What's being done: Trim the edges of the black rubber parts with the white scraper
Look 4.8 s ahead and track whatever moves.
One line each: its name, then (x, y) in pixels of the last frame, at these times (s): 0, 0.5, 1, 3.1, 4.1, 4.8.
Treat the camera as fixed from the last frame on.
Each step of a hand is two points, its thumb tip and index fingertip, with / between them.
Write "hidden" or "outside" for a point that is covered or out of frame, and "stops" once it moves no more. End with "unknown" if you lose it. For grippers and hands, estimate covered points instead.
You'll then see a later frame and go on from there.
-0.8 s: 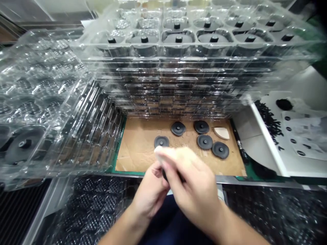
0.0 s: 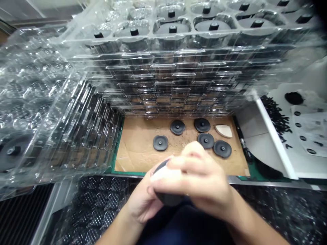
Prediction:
black rubber disc: (168, 187) (167, 174) (168, 170) (162, 189) (167, 192) (167, 173)
white triangular scraper: (163, 174) (190, 171) (185, 167) (151, 180) hidden (160, 181)
left hand: (175, 184)/(175, 163) (155, 180)/(171, 157) (166, 181)/(169, 154) (160, 187)/(176, 169) (162, 185)/(182, 166) (159, 189)/(167, 157)
right hand: (175, 171)/(159, 178) (189, 172)/(186, 165) (191, 173)/(183, 159) (169, 176)/(151, 180) (167, 185)/(147, 191) (176, 184)/(158, 175)

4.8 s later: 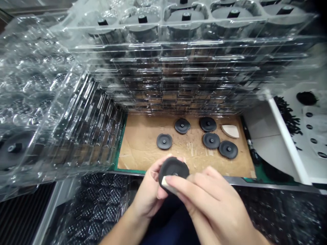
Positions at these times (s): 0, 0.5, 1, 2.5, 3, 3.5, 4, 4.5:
black rubber disc: (174, 175) (168, 169) (162, 175) (151, 205) (136, 188) (141, 205) (166, 174) (174, 175)
white triangular scraper: (168, 184) (200, 163) (196, 204) hidden (178, 168) (188, 166) (198, 165) (170, 197)
left hand: (167, 192)/(172, 157) (163, 183)/(168, 151) (152, 187)/(166, 155) (146, 211)/(167, 173) (126, 206)/(148, 166) (137, 208)/(159, 175) (167, 185)/(168, 156) (180, 192)/(181, 164)
right hand: (185, 188)/(165, 177) (198, 172)/(187, 158) (198, 203)/(188, 195) (154, 200)/(135, 197) (177, 172)/(171, 162) (146, 186)/(129, 187) (194, 168)/(188, 158) (186, 196)/(168, 190)

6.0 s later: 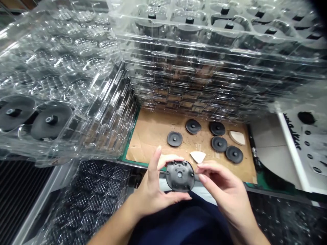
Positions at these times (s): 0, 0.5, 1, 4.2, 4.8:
black rubber disc: (180, 176) (182, 194) (199, 194) outside (189, 168)
left hand: (187, 199)/(158, 148) (191, 221)/(172, 146) (205, 226)/(189, 152) (193, 163)/(194, 160) (186, 175)/(182, 152)
right hand: (197, 175)/(194, 168) (192, 206)/(191, 198) (215, 202)/(211, 198) (315, 118)/(325, 110) (193, 181)/(197, 155)

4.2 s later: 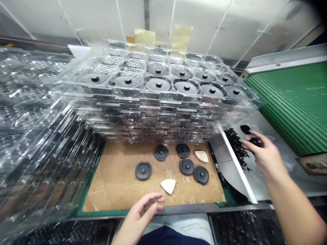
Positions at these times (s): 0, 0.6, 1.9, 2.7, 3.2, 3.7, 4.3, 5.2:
black rubber disc: (255, 142) (149, 216) (126, 217) (149, 227) hidden hidden (141, 204) (147, 223)
white triangular scraper: (168, 186) (168, 186) (119, 205) outside (152, 223) (152, 204) (169, 201) outside
left hand: (158, 203)/(162, 197) (141, 230)/(145, 194) (131, 220)/(138, 202) (158, 235)/(155, 200) unknown
right hand: (244, 137)/(249, 130) (157, 230)/(157, 197) (128, 218)/(116, 214) outside (169, 229)/(151, 235) (166, 210)/(152, 208) (168, 208)/(167, 193) (149, 244)/(134, 239)

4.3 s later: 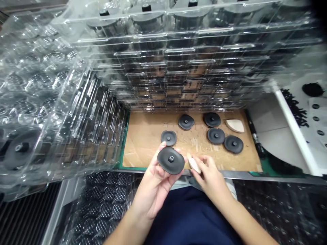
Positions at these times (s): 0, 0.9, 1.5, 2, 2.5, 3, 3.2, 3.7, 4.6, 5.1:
black rubber disc: (171, 161) (180, 175) (196, 169) (174, 158) (170, 161) (175, 171) (190, 167) (196, 150) (198, 157) (186, 158)
white triangular scraper: (194, 164) (186, 199) (204, 183) (203, 150) (170, 179) (211, 181) (188, 177) (221, 185) (232, 172) (222, 173)
left hand: (163, 164)/(166, 146) (191, 186)/(182, 154) (209, 182)/(194, 145) (173, 162)/(172, 145) (174, 168)/(170, 148) (184, 180)/(176, 151) (197, 175)/(188, 148) (199, 154)/(191, 140) (200, 162)/(191, 135) (181, 162)/(179, 140)
right hand: (193, 169)/(191, 157) (187, 191)/(171, 185) (217, 187)/(205, 177) (201, 152)/(196, 147) (183, 180)/(169, 172) (208, 179)/(199, 175) (214, 191)/(201, 186) (221, 180)/(213, 176) (234, 172)/(224, 165) (223, 172)/(216, 161)

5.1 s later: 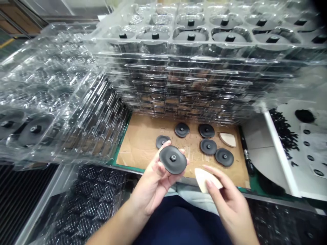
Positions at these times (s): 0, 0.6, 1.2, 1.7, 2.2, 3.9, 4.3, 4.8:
black rubber disc: (173, 159) (162, 169) (156, 187) (162, 195) hidden hidden (154, 180) (170, 182)
white triangular scraper: (206, 180) (154, 192) (186, 180) (170, 179) hidden hidden (182, 156) (183, 158)
left hand: (166, 161)/(170, 143) (158, 196)/(167, 160) (147, 202)/(164, 166) (157, 207)/(179, 174) unknown
right hand: (206, 179)/(202, 168) (169, 196)/(155, 181) (191, 174)/(184, 166) (172, 183)/(154, 182) (163, 172)/(147, 173) (166, 174)/(151, 176) (188, 161)/(183, 153) (186, 177)/(180, 168)

